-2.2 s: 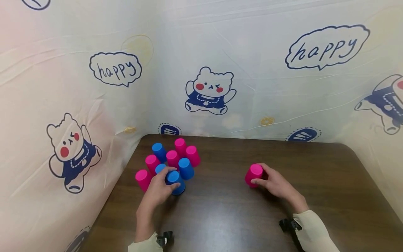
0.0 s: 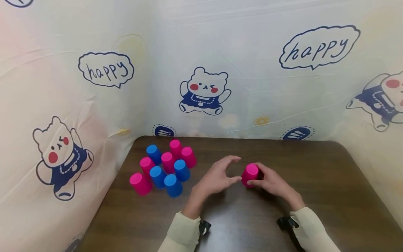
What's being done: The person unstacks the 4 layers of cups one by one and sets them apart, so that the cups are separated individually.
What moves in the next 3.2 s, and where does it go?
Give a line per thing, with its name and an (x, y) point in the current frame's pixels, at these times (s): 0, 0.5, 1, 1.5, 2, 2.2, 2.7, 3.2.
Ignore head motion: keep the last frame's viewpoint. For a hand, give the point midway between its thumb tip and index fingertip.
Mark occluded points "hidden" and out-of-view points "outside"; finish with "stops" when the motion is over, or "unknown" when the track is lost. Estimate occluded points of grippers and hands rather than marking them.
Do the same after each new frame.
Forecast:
pink plastic cup: (250, 175) (251, 175) (251, 175) (232, 173) (201, 190) (178, 198) (150, 198) (152, 196)
left hand: (235, 169) (248, 170) (248, 172) (228, 170) (196, 186) (172, 193) (142, 197) (144, 194)
right hand: (243, 175) (250, 176) (253, 178) (253, 180) (249, 181) (250, 181) stops

